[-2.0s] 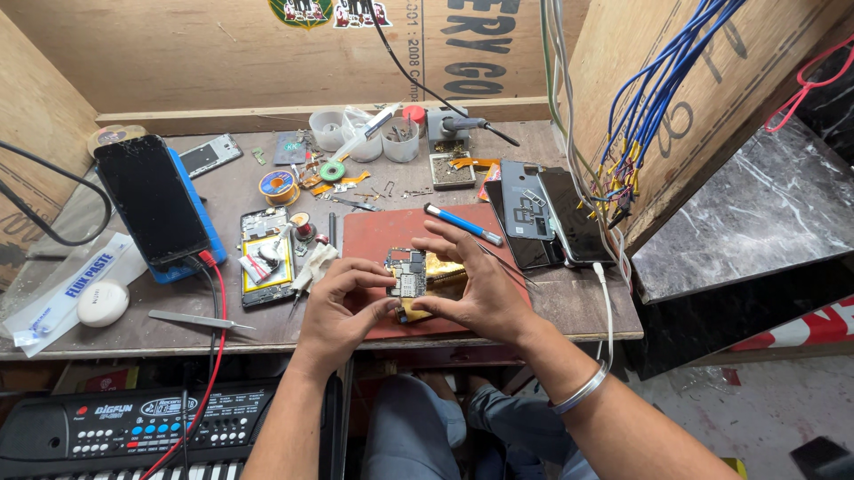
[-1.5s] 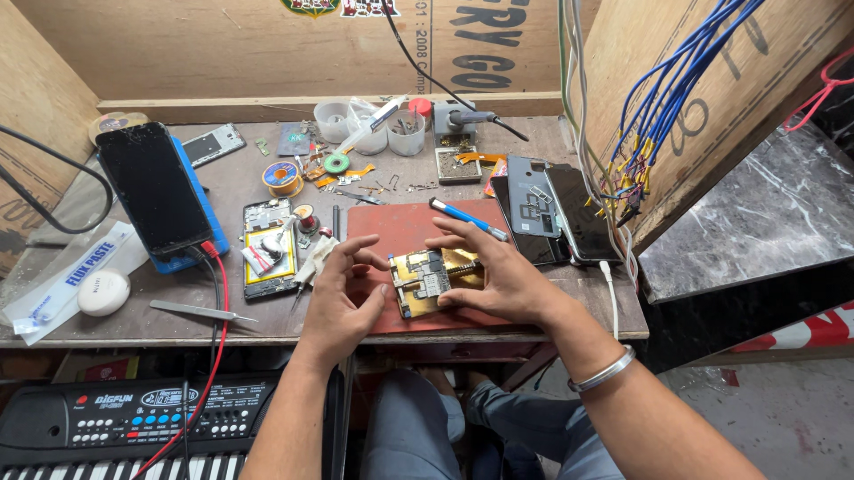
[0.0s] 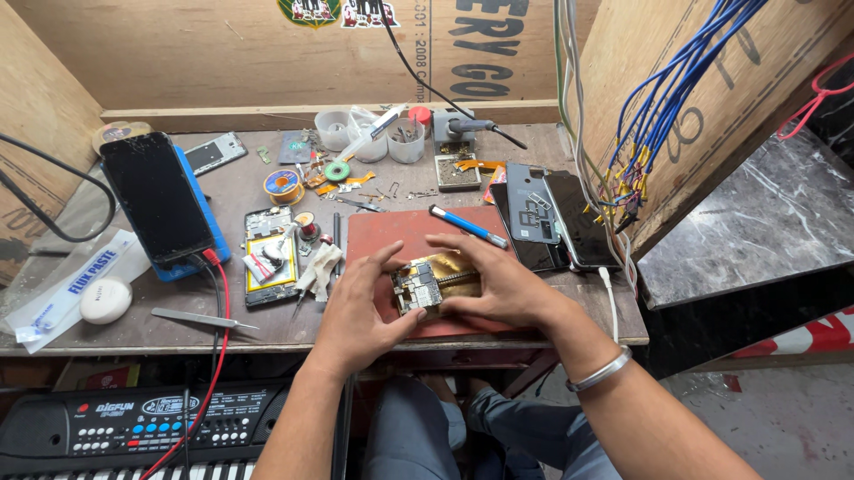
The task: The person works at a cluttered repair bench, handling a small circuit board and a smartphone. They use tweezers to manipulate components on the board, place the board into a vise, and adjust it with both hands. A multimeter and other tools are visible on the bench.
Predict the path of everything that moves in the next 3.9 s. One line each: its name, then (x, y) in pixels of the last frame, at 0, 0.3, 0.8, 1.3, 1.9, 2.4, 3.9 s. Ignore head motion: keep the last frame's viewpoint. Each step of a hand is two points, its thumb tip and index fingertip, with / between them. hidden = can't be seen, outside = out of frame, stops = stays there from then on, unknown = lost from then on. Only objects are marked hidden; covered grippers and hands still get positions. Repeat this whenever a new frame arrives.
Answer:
left hand: (419, 314)/(398, 240) (419, 314)/(405, 248) (418, 314)/(408, 262) (418, 316)/(408, 263) (418, 316)/(407, 263) (420, 318)/(407, 253) (403, 319)/(394, 281)
right hand: (446, 306)/(431, 239) (449, 296)/(440, 269) (443, 287)/(442, 278) (442, 287)/(445, 279) (443, 287)/(440, 275) (451, 284)/(441, 265) (424, 320)/(408, 302)

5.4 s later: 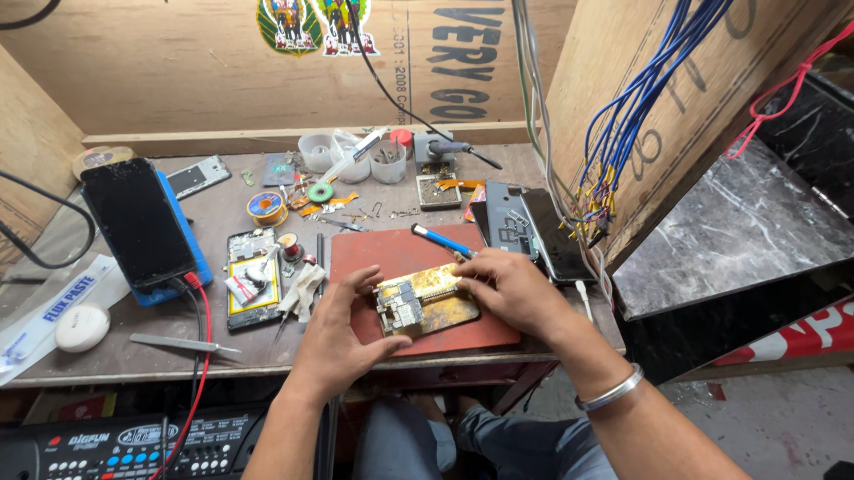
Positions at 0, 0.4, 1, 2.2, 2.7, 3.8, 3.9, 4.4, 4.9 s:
thin metal blade tool with taped tip: hidden hidden hidden hidden (477, 274) (460, 250) (454, 251) (428, 248) (437, 256)
left hand: (407, 344)/(374, 269) (405, 352)/(372, 263) (406, 352)/(375, 266) (406, 352)/(376, 268) (404, 353)/(378, 268) (407, 343)/(382, 269) (402, 334)/(377, 267) (396, 326)/(374, 264) (395, 323)/(374, 258)
right hand: (463, 285)/(458, 273) (460, 290)/(457, 280) (454, 290)/(459, 278) (453, 281)/(463, 281) (489, 273)/(488, 266) (483, 270)/(485, 254) (479, 274)/(480, 255) (470, 280)/(469, 267) (473, 283)/(475, 267)

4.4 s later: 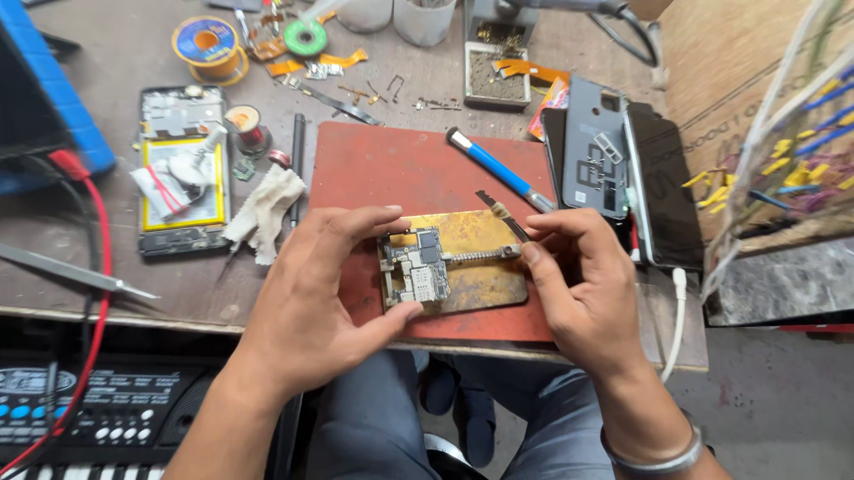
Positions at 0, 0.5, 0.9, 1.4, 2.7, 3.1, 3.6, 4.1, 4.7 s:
thin metal blade tool with taped tip: (506, 219) (508, 224) (510, 226) (510, 226) (506, 224) (505, 221) (502, 223) (512, 223) (524, 222)
left hand: (409, 307)/(391, 209) (410, 303)/(391, 198) (413, 304)/(393, 201) (414, 305)/(394, 203) (411, 309)/(388, 187) (411, 310)/(388, 190) (412, 320)/(390, 194) (417, 323)/(379, 199) (402, 296)/(364, 201)

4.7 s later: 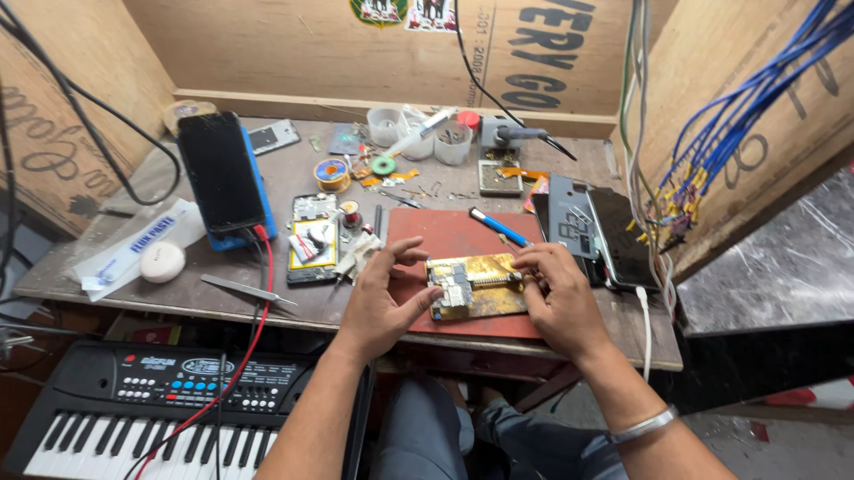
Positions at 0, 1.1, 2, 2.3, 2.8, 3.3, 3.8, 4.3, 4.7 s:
blue-handled craft knife: (502, 229) (502, 229) (502, 229) (502, 229) (513, 238) (497, 242) (466, 216) (330, 246) (373, 255)
thin metal blade tool with taped tip: (515, 253) (522, 251) (529, 235) (535, 232) (541, 229) (543, 230) (551, 223) (548, 228) (547, 236)
left hand: (439, 295)/(417, 241) (451, 319)/(433, 244) (449, 315)/(426, 243) (443, 296)/(423, 239) (492, 235)/(505, 219) (472, 238)/(479, 223) (453, 229)/(444, 227) (342, 283)/(333, 271) (362, 297)/(356, 268)
right hand: (529, 278)/(518, 265) (532, 273)/(525, 261) (549, 262)/(542, 245) (555, 262)/(546, 243) (559, 259)/(553, 239) (560, 258)/(555, 239) (556, 255)/(558, 241) (551, 259)/(554, 243) (552, 261)/(551, 237)

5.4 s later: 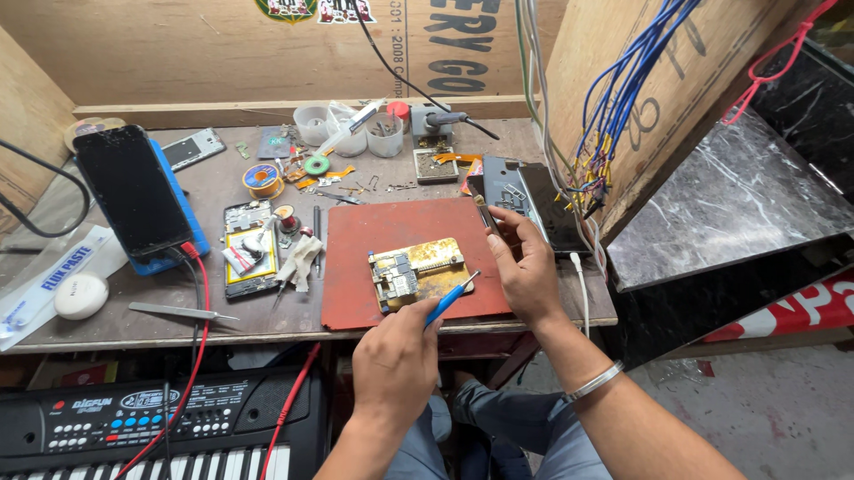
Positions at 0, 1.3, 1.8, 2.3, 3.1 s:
thin metal blade tool with taped tip: (488, 220) (481, 293) (495, 277) (503, 245) (471, 227)
left hand: (435, 320)/(430, 303) (448, 315)/(438, 298) (448, 316)/(440, 300) (451, 331)/(448, 320) (428, 315)/(423, 296)
right hand: (492, 237)/(491, 213) (499, 314)/(490, 294) (513, 299)/(504, 275) (521, 268)/(505, 241) (467, 290)/(454, 274)

